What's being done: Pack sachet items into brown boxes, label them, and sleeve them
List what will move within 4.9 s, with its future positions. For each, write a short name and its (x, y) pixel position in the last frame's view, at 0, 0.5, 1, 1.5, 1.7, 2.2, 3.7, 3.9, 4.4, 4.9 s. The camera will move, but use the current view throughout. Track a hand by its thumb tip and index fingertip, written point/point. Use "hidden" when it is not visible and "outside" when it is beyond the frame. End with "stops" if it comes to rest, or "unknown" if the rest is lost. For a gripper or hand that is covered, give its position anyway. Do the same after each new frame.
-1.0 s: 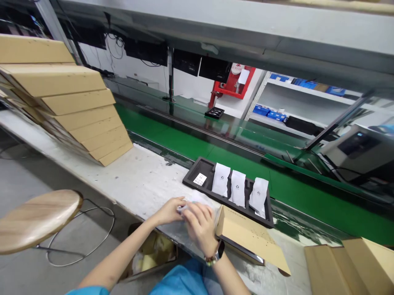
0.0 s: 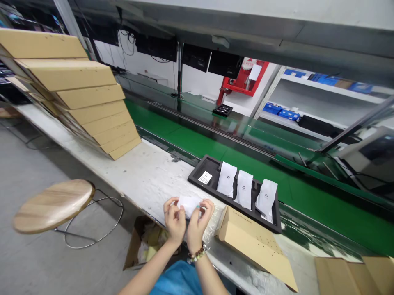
white sachet with item: (189, 206) (189, 223) (245, 245) (240, 233) (240, 239) (240, 239) hidden hidden hidden hidden
brown cardboard box: (254, 244) (254, 244) (254, 231) (255, 223) (253, 222) (253, 223) (247, 248) (245, 250) (264, 224) (266, 235)
left hand: (181, 206)/(180, 214) (177, 203)/(174, 202) (241, 203)/(244, 200) (245, 187)/(245, 187) (246, 184)/(246, 188) (245, 185)/(246, 187) (211, 245)/(230, 234) (209, 248)/(227, 232) (244, 196)/(243, 196) (240, 210)/(245, 208)
right hand: (200, 209)/(199, 206) (199, 240)/(198, 225) (260, 270)/(250, 252) (247, 237)/(240, 225) (246, 230)/(239, 225) (243, 227)/(242, 229) outside/(277, 268) outside/(274, 270) (301, 224)/(292, 234) (298, 256)/(289, 240)

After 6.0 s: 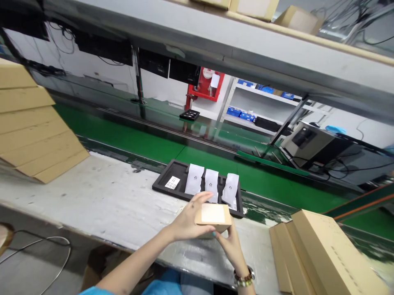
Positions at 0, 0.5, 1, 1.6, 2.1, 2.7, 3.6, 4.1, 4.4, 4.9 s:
white barcode label: (172, 183) (172, 184) (195, 275) outside outside (204, 273) (214, 244) (216, 216) stops
left hand: (212, 228)/(212, 196) (183, 178)/(182, 175) outside/(213, 227) outside/(220, 261) outside/(219, 255) (206, 240)/(201, 243) (199, 241)/(192, 239) (204, 228)/(199, 206) (203, 227)/(198, 210) (202, 228)/(195, 210)
right hand: (217, 231)/(225, 214) (225, 241)/(230, 226) (244, 280)/(238, 273) (226, 281)/(220, 280) (221, 281)/(215, 288) (213, 281)/(215, 284) (222, 251)/(220, 254) (219, 207)/(223, 214) (218, 208)/(223, 216) (215, 209)/(221, 215)

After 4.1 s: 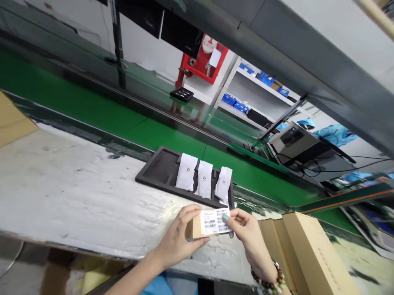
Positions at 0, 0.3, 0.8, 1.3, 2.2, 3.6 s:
left hand: (203, 237)/(200, 214) (201, 235)/(199, 218) (200, 237)/(195, 219) (200, 237)/(197, 222) (201, 235)/(198, 222) (198, 235)/(204, 225)

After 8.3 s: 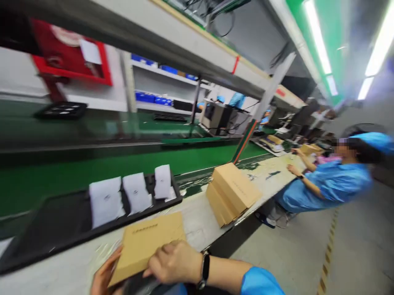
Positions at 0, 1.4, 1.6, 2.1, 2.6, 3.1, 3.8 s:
brown cardboard box: (150, 244) (160, 231) (161, 226) (159, 230) (158, 235) (161, 234) (153, 235)
white plastic insert tray: hidden (176, 221) (156, 242) (153, 246) (199, 219) (155, 247) (152, 241)
left hand: (128, 271)/(119, 258) (128, 224)/(134, 209) (128, 224)/(134, 209) (128, 226)/(132, 211) (126, 233)/(130, 218) (126, 233)/(131, 218) (94, 198)/(91, 196)
right hand: (136, 291)/(157, 269) (184, 240)/(184, 240) (160, 261)/(157, 262) (149, 272)/(148, 270) (203, 236)/(201, 222) (155, 267)/(151, 267) (153, 258)/(150, 258)

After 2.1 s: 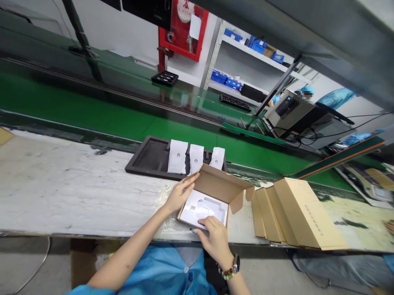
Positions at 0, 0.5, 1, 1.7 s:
white plastic insert tray: (205, 211) (260, 221) (205, 212) (204, 206)
left hand: (194, 184)/(199, 174) (192, 188)/(196, 178) (190, 188)/(196, 179) (176, 149)/(174, 147)
right hand: (198, 227)/(198, 226) (263, 241)/(260, 225) (203, 227)/(200, 225) (202, 219)/(200, 217)

